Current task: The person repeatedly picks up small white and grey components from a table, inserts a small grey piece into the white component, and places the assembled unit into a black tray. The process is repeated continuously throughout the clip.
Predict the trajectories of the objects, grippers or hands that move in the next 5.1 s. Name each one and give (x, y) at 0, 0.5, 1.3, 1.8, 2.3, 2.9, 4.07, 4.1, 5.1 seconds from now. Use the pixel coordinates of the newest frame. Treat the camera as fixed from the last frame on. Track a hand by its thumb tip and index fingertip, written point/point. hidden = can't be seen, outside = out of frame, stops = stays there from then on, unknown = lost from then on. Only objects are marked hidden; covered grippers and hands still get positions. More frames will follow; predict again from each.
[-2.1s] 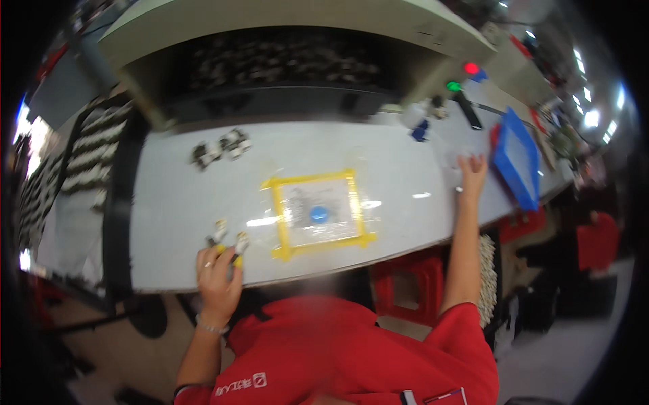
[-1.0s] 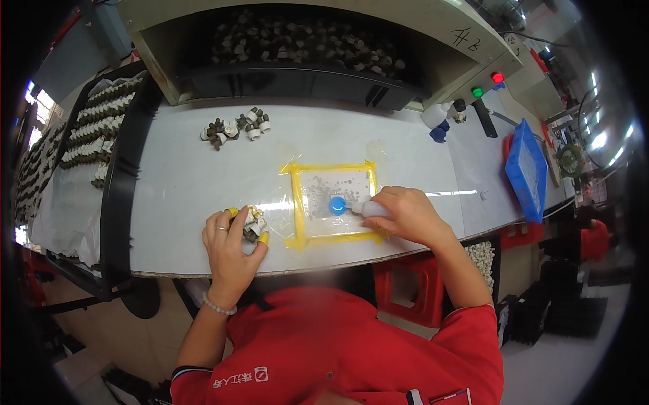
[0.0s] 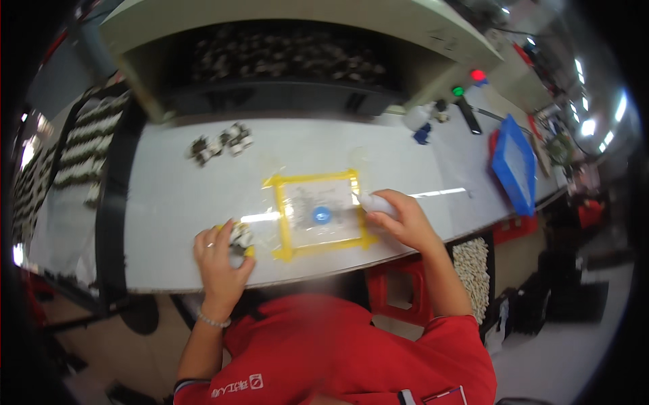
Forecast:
translucent glue bottle: (377, 205) (439, 156) (446, 156) stops
assembled white and grey figurine: (236, 235) (213, 229) (204, 224) (214, 233) stops
assembled white and grey figurine: (243, 241) (220, 238) (212, 237) (228, 237) stops
white and grey figurine body: hidden hidden hidden hidden hidden (206, 156) (288, 240) (291, 241) (292, 245)
small white and gold figurine top: hidden hidden hidden hidden hidden hidden (420, 197) (420, 197) (356, 220)
left hand: (244, 255)/(230, 223) (211, 244)/(199, 218) (194, 241)/(184, 212) (215, 243)/(191, 216) (202, 164)/(195, 137) (215, 176)/(208, 151) (292, 257)/(290, 230) (294, 257)/(293, 230) (291, 258)/(288, 237)
right hand: (374, 215)/(375, 198) (435, 152)/(444, 149) (460, 274)/(473, 276) (463, 280)/(471, 281) (465, 277)/(472, 278) (476, 283)/(478, 286) (408, 198)/(413, 179) (410, 202)/(413, 185) (364, 229)/(362, 216)

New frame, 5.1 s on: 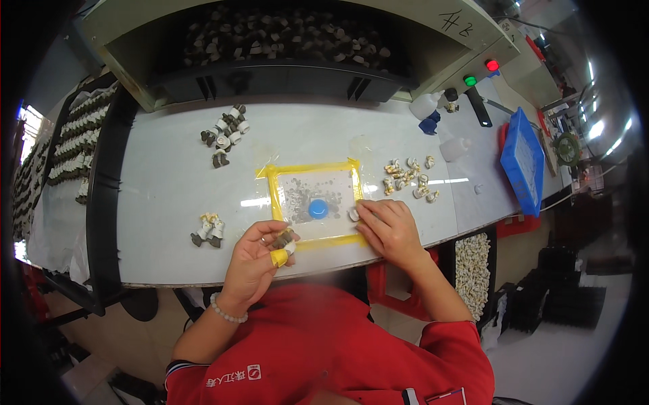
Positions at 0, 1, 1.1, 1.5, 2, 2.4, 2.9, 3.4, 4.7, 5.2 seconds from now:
white and grey figurine body: (285, 241) (292, 240) (293, 239) (297, 235) (301, 236) (306, 240) (274, 249) (203, 231) stops
small white and gold figurine top: (355, 214) (321, 207) (322, 206) (324, 207) (322, 224) (317, 237) (279, 242) (208, 220) stops
white and grey figurine body: (220, 159) (220, 159) (220, 159) (220, 159) (220, 159) (220, 159) (220, 159) (220, 159) (287, 240) (303, 234)
small white and gold figurine top: hidden hidden hidden hidden hidden hidden hidden (370, 202) (322, 207) (324, 224)
left hand: (284, 254)/(282, 232) (293, 253)/(291, 231) (292, 253)/(290, 230) (291, 243)/(293, 226) (294, 247)/(295, 229) (297, 248)/(297, 235) (270, 268)/(267, 252) (215, 228)/(202, 209) (290, 253)/(285, 233) (297, 247)/(296, 227)
right hand: (363, 223)/(361, 210) (333, 216)/(324, 206) (332, 215)/(324, 205) (331, 213)/(326, 202) (329, 232)/(319, 214) (325, 241)/(315, 228) (380, 202)/(382, 195) (372, 208)/(371, 197) (330, 217)/(323, 200) (327, 234)/(320, 213)

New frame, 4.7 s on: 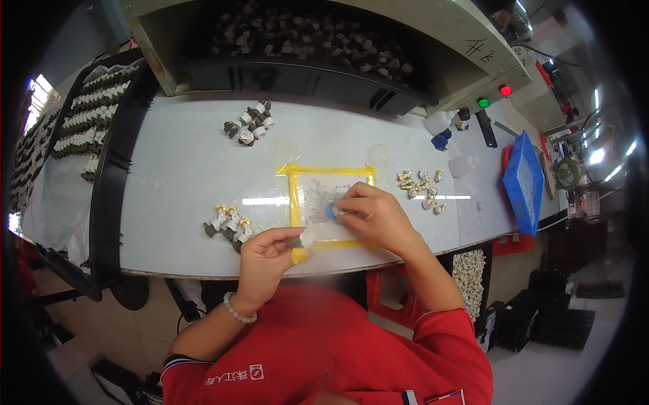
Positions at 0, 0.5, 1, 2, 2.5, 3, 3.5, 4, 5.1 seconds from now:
assembled white and grey figurine: (230, 225) (230, 225) (230, 225) (243, 238) stops
assembled white and grey figurine: (242, 236) (242, 236) (242, 236) (255, 249) (256, 252) (257, 252) (255, 251) stops
white and grey figurine body: (215, 225) (215, 225) (215, 225) (237, 226) (240, 230) (240, 228) stops
small white and gold figurine top: (222, 212) (222, 212) (222, 212) hidden hidden (246, 218) (249, 213) (249, 213) (253, 218)
white and grey figurine body: (303, 239) (319, 234) (323, 245) (227, 222) (224, 219) (229, 217) (227, 212) (227, 212) (232, 216)
small white and gold figurine top: (338, 210) (340, 226) (335, 242) (237, 213) (236, 211) (240, 210) (236, 203) stops
left hand: (304, 252)/(301, 232) (311, 247)/(312, 227) (313, 254)/(318, 239) (232, 241)/(234, 218) (233, 255)/(239, 224) (219, 239)/(234, 219) (226, 233)/(234, 212) (221, 219)/(229, 204) (228, 232)/(236, 206)
right hand: (345, 220)/(339, 203) (343, 236)/(338, 215) (339, 253)/(333, 234) (272, 246)/(263, 238) (274, 250)/(266, 242) (273, 251)/(265, 242) stops

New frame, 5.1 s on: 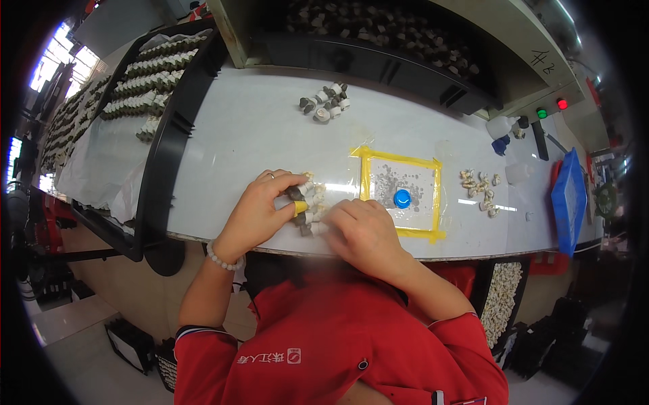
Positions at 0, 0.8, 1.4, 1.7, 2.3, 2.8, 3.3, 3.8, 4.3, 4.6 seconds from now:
assembled white and grey figurine: (314, 228) (318, 224) (316, 229) (317, 228) (321, 220) (319, 223) (318, 220) (316, 214) (314, 219) (314, 222)
left hand: (291, 206)/(304, 182) (316, 236)/(313, 193) (303, 206)/(311, 190) (301, 203)/(308, 191) (300, 205)/(306, 189) (291, 199)/(306, 187) (293, 198)/(305, 187) (292, 202)/(302, 187) (297, 211)/(305, 186) (298, 210)/(305, 187)
right hand: (332, 234)/(332, 223) (332, 229)/(339, 217) (333, 236)/(325, 217) (335, 234)/(326, 219) (338, 225)/(329, 211) (331, 227)/(324, 216) (330, 225)/(322, 209) (327, 222)/(321, 205) (326, 220)/(323, 204) (323, 231)/(323, 216)

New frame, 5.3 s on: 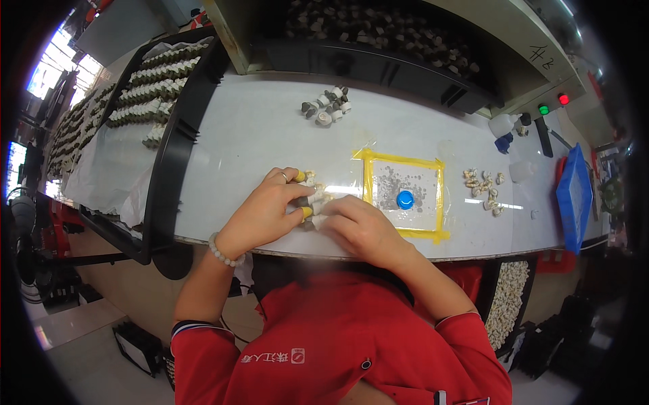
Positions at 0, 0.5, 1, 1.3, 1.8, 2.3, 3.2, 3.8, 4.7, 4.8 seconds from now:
assembled white and grey figurine: (315, 209) (315, 209) (319, 207) (324, 207) (133, 136) (159, 131) hidden hidden hidden hidden
assembled white and grey figurine: (315, 222) (317, 220) (321, 219) (328, 217) (139, 137) (166, 132) hidden hidden hidden hidden
white and grey figurine body: (309, 199) (309, 199) (316, 197) (321, 196) (128, 137) hidden hidden hidden hidden hidden
white and grey figurine body: hidden hidden hidden (313, 187) (122, 138) hidden hidden hidden hidden hidden
white and grey figurine body: hidden hidden hidden hidden hidden hidden (296, 111) (315, 167) (358, 210) (366, 213)
small white and gold figurine top: hidden hidden hidden hidden hidden hidden (500, 211) (461, 208) (409, 197) (412, 196)
left hand: (301, 213)/(311, 190) (301, 221)/(308, 192) (319, 226)/(315, 193) (318, 223)/(317, 191) (139, 143)/(123, 141) (148, 131)/(139, 131) (292, 122)/(301, 106) (306, 182)/(300, 158) (343, 204)/(357, 201) (358, 213)/(366, 206)
right hand: (330, 235)/(327, 224) (334, 231)/(327, 223) (337, 226)/(335, 215) (362, 242)/(362, 231) (362, 239)/(361, 228) (363, 239)/(360, 228) (496, 217)/(499, 207) (459, 216)/(463, 207) (411, 207)/(409, 196) (414, 207)/(412, 193)

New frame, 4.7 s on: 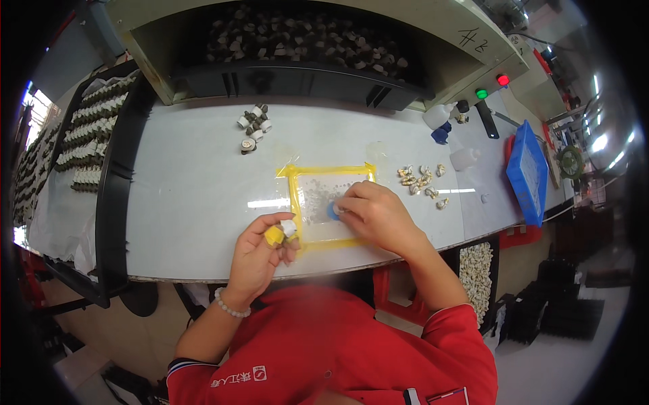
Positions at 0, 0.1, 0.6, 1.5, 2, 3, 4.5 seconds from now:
white and grey figurine body: (288, 229) (296, 231) (313, 233) (249, 222) (234, 224) stops
small white and gold figurine top: (338, 209) (341, 207) (335, 223) (263, 215) (240, 210) stops
white and grey figurine body: (248, 146) (248, 146) (248, 146) (248, 146) (248, 146) (262, 178) (317, 231)
small white and gold figurine top: hidden hidden hidden hidden (436, 206) (366, 213) (332, 226)
left hand: (273, 225)/(287, 219) (289, 231)/(298, 223) (304, 240)/(308, 223) (245, 234)/(241, 220) (223, 189)/(212, 163) (252, 188)/(262, 172) (306, 238)/(307, 224)
right hand: (346, 216)/(341, 205) (349, 215)/(345, 202) (343, 230)/(337, 212) (414, 212)/(415, 202) (433, 212)/(436, 204) (374, 221)/(370, 209) (338, 233)/(330, 217)

